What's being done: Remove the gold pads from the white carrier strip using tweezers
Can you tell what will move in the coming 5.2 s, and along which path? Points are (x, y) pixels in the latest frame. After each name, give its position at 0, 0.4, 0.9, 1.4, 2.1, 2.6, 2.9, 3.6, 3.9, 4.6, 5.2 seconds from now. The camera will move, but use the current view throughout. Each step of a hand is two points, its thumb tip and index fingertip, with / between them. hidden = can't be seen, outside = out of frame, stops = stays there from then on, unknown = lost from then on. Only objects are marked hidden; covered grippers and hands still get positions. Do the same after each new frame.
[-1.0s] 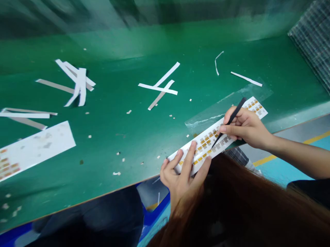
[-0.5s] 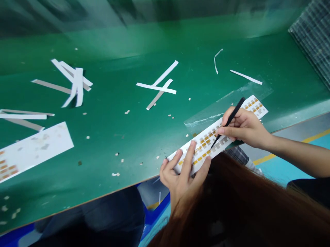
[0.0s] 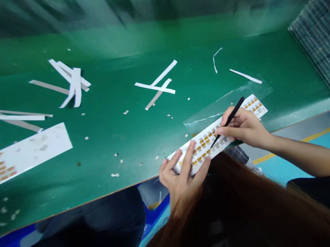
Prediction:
black tweezers: (228, 122) (228, 122) (208, 99) (211, 98) (213, 101) (227, 92) (226, 116) stops
white carrier strip with gold pads: (217, 137) (216, 137) (216, 137) (219, 132) (218, 131) (213, 129) stops
left hand: (201, 160)/(195, 145) (200, 161)/(206, 154) (198, 164)/(207, 156) (207, 157)/(210, 146) (206, 156)/(209, 144) (204, 158)/(206, 144) (203, 162)/(209, 153) stops
right hand: (216, 133)/(225, 125) (216, 135)/(224, 126) (198, 100)/(208, 97) (196, 104)/(207, 97) (201, 107)/(209, 101) (215, 99)/(224, 93) (216, 122)/(224, 117) (214, 122)/(223, 118) (214, 123)/(223, 119) (216, 123)/(226, 118) (216, 125)/(224, 120)

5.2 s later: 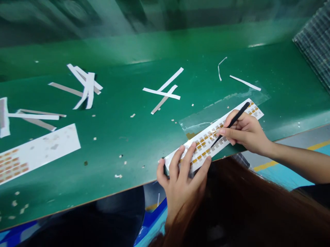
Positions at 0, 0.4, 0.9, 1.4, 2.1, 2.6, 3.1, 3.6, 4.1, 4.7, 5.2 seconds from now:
black tweezers: (230, 124) (231, 124) (231, 124) (230, 124) (230, 124) (230, 107) (212, 109) (212, 109) (212, 109) (232, 105) (234, 123)
right hand: (218, 134)/(227, 128) (218, 133)/(227, 128) (218, 131)/(228, 127) (217, 133)/(227, 127) (217, 136)/(226, 127) (218, 111)/(227, 107) (199, 117)/(210, 109) (198, 116)/(208, 110) (199, 115)/(207, 111) (217, 111)/(227, 108) (222, 132)/(231, 127)

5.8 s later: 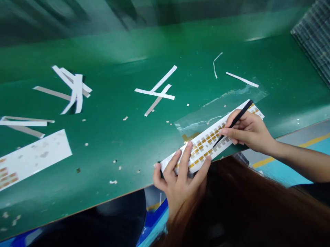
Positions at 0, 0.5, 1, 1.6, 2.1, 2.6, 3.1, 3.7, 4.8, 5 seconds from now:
black tweezers: (233, 123) (234, 121) (220, 106) (218, 108) (219, 108) (219, 108) (219, 107) (235, 123) (231, 121) (231, 122)
left hand: (203, 165)/(208, 158) (204, 163)/(208, 154) (205, 163)/(209, 155) (204, 162)/(209, 155) (205, 162)/(209, 156) (204, 163)/(209, 156) (204, 163)/(209, 156) (209, 166)/(210, 156) (208, 165)/(215, 155) (208, 165)/(215, 155)
right hand: (220, 137)/(229, 128) (223, 130)/(232, 124) (205, 113)/(215, 108) (204, 115)/(214, 109) (205, 114)/(214, 110) (205, 113)/(214, 109) (203, 113)/(213, 109) (223, 133)/(232, 125) (220, 128)/(227, 124) (219, 128)/(228, 124)

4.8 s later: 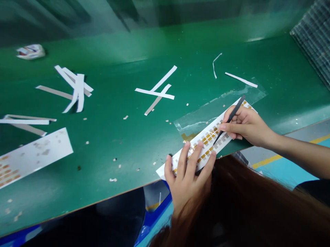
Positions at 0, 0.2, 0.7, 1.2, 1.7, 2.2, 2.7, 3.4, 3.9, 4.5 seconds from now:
black tweezers: (229, 121) (229, 121) (230, 121) (211, 110) (215, 110) (215, 110) (215, 110) (213, 108) (220, 121) (218, 125)
white carrier strip with gold pads: (209, 141) (209, 141) (209, 142) (205, 150) (207, 151) (206, 148) (211, 146) (206, 147) (195, 149) (194, 150)
left hand: (207, 164)/(214, 154) (207, 164)/(214, 154) (208, 164)/(212, 151) (204, 165)/(207, 161) (207, 161)/(208, 161) (213, 155)/(206, 143) (217, 163)/(213, 158) (205, 164)/(208, 158) (202, 169)/(203, 157) (205, 172)/(207, 161)
right hand: (218, 127)/(226, 123) (217, 127)/(226, 123) (218, 128)/(227, 123) (199, 117)/(210, 110) (204, 118)/(213, 112) unknown

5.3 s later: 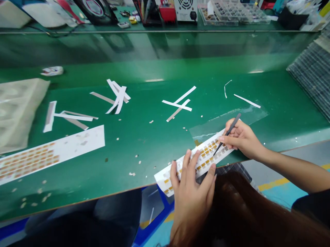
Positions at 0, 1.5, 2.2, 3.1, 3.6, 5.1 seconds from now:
black tweezers: (227, 134) (230, 131) (230, 121) (229, 121) (229, 121) (228, 134)
left hand: (209, 177)/(214, 167) (208, 173)/(211, 162) (212, 173)/(213, 169) (217, 168)/(217, 156) (216, 168)/(217, 157) (210, 175)/(217, 166)
right hand: (217, 141)/(226, 130) (223, 133)/(231, 125) (221, 124)/(230, 118) (220, 125)/(229, 118) (220, 125)/(229, 118) (219, 139)/(228, 130)

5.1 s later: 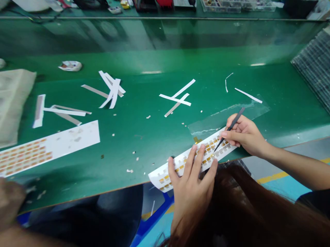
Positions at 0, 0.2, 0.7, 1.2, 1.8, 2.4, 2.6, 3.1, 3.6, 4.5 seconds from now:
black tweezers: (229, 130) (233, 130) (230, 131) (230, 130) (230, 131) (228, 117) (227, 117) (226, 117) (226, 118) (233, 132)
white carrier strip with gold pads: (202, 154) (201, 155) (199, 155) (199, 155) (199, 155) (200, 161) (200, 160) (200, 160) stops
left hand: (210, 171)/(217, 163) (210, 171)/(217, 163) (210, 170)/(216, 164) (210, 169)/(216, 164) (212, 169)/(213, 159) (213, 169)/(212, 159) (212, 168)/(212, 156) (212, 167)/(212, 156) (212, 167)/(213, 157) (214, 171)/(220, 162)
right hand: (220, 136)/(229, 126) (221, 135)/(231, 128) (220, 138)/(230, 130) (221, 142)/(230, 130) (220, 142)/(229, 130) (216, 121)/(227, 114) (216, 121)/(228, 115) (216, 122)/(226, 114) (216, 120)/(226, 114) (223, 141)/(233, 132)

